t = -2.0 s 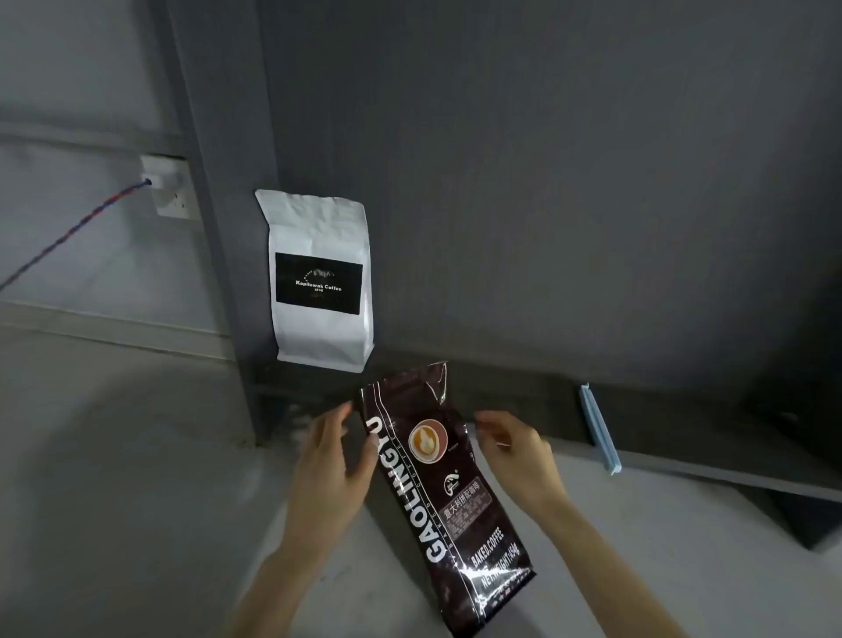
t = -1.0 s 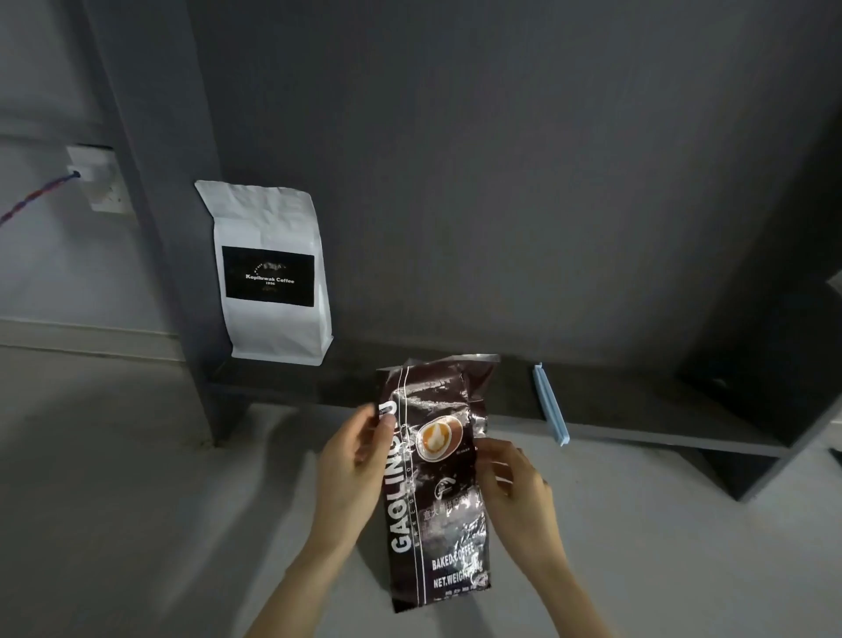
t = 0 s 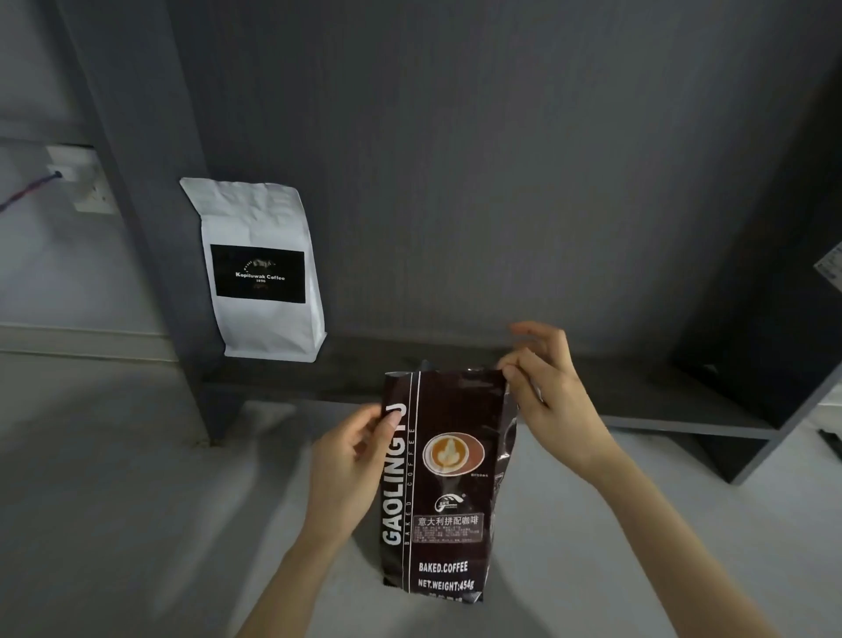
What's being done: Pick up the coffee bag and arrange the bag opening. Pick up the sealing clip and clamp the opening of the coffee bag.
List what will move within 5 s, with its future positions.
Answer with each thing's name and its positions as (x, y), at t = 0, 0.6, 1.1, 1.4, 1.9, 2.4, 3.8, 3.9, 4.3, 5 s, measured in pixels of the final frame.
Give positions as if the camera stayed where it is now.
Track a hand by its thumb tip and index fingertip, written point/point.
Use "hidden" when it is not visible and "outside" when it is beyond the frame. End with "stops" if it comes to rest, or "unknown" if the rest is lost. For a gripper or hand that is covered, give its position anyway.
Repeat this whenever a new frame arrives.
dark brown coffee bag: (443, 484) (450, 482) (452, 478) (453, 482) (453, 486) (445, 510) (445, 520) (445, 520) (441, 513) (442, 512)
left hand: (400, 416)/(410, 423) (411, 422)/(423, 421) (403, 424)/(414, 409) (406, 427)/(415, 414) (405, 425)/(411, 414) (393, 442)/(411, 445) (408, 480)/(400, 447) (408, 480)/(400, 448) (403, 476)/(395, 437) (405, 476)/(400, 436)
right hand: (504, 366)/(496, 377) (488, 423)/(524, 377) (504, 420)/(506, 407) (506, 421)/(509, 410) (507, 427)/(510, 420) (515, 447)/(492, 440) (492, 483)/(500, 482) (492, 483)/(501, 479) (568, 429)/(570, 419) (558, 418)/(556, 406)

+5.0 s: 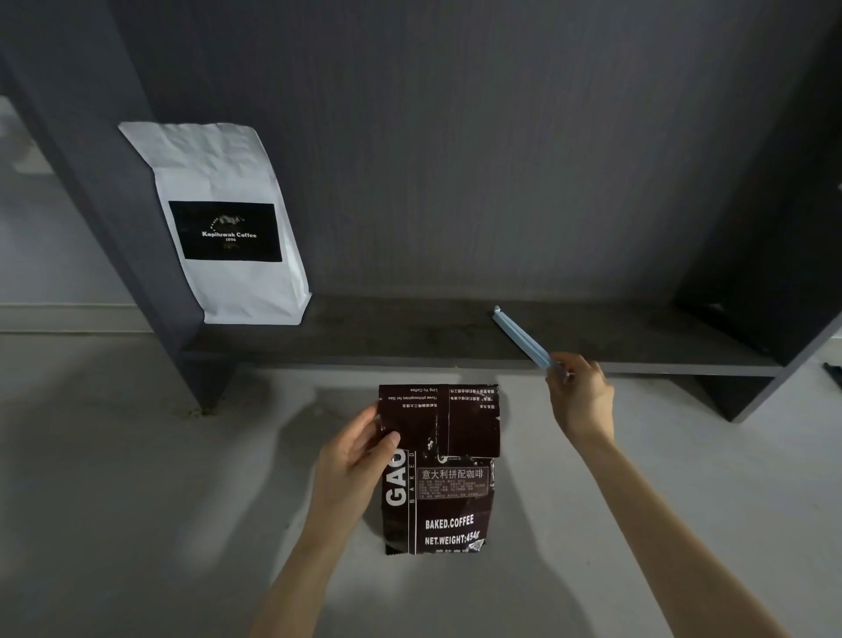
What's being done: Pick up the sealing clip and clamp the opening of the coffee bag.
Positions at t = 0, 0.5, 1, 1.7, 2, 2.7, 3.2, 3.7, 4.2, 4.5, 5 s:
light blue sealing clip: (529, 345) (516, 330) (464, 418) (468, 418) (474, 423) (459, 434) (461, 449) (486, 447) (474, 404) (443, 412) (431, 410)
left hand: (398, 436)/(391, 396) (400, 425)/(406, 406) (400, 416)/(407, 396) (409, 417)/(396, 420) (399, 402)/(406, 429) (389, 401)/(413, 412) (384, 402)/(412, 406) (411, 421)/(391, 372) (402, 446)/(397, 405) (399, 448)/(397, 411) (400, 452)/(386, 410)
right hand: (557, 368)/(554, 355) (561, 367)/(549, 354) (522, 430)/(512, 411) (521, 429)/(513, 407) (533, 435)/(522, 410) (492, 447)/(476, 415) (499, 469)/(482, 436) (564, 449)/(543, 438) (538, 409)/(524, 401) (506, 406)/(496, 383) (499, 406)/(491, 391)

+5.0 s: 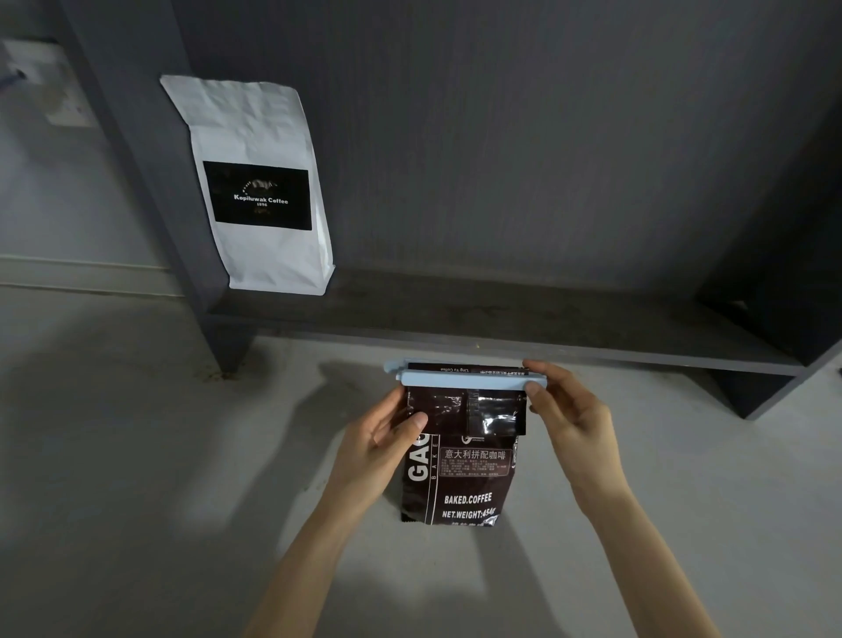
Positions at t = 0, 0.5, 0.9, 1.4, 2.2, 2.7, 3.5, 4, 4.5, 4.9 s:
left hand: (426, 422)/(412, 382) (429, 418)/(430, 383) (423, 384)/(424, 360) (439, 393)/(435, 373) (429, 393)/(437, 386) (430, 396)/(443, 392) (438, 396)/(450, 389) (427, 392)/(444, 390) (431, 390)/(443, 391) (429, 405)/(433, 375)
right hand: (526, 383)/(522, 368) (528, 386)/(523, 374) (532, 392)/(528, 383) (532, 394)/(528, 383) (532, 392)/(527, 380) (530, 394)/(522, 381) (446, 388)/(449, 378) (445, 390)/(449, 382) (448, 385)/(452, 375) (470, 389)/(478, 349)

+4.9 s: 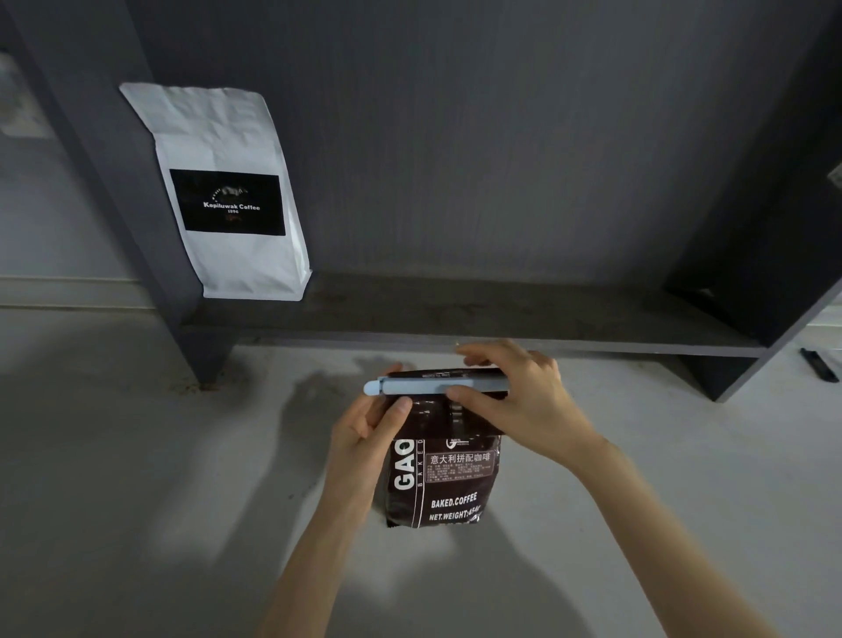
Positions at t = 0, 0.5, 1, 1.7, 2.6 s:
dark brown coffee bag: (445, 447) (440, 441) (441, 441) (375, 252) (364, 226)
light blue sealing clip: (446, 385) (438, 374) (439, 372) (370, 180) (360, 159)
left hand: (409, 405)/(412, 375) (417, 448)/(401, 393) (407, 454)/(402, 403) (336, 256)/(324, 211) (330, 233)/(316, 201)
right hand: (448, 386)/(455, 347) (488, 433)/(482, 405) (483, 427)/(478, 394) (417, 238)/(421, 208) (389, 231)/(407, 188)

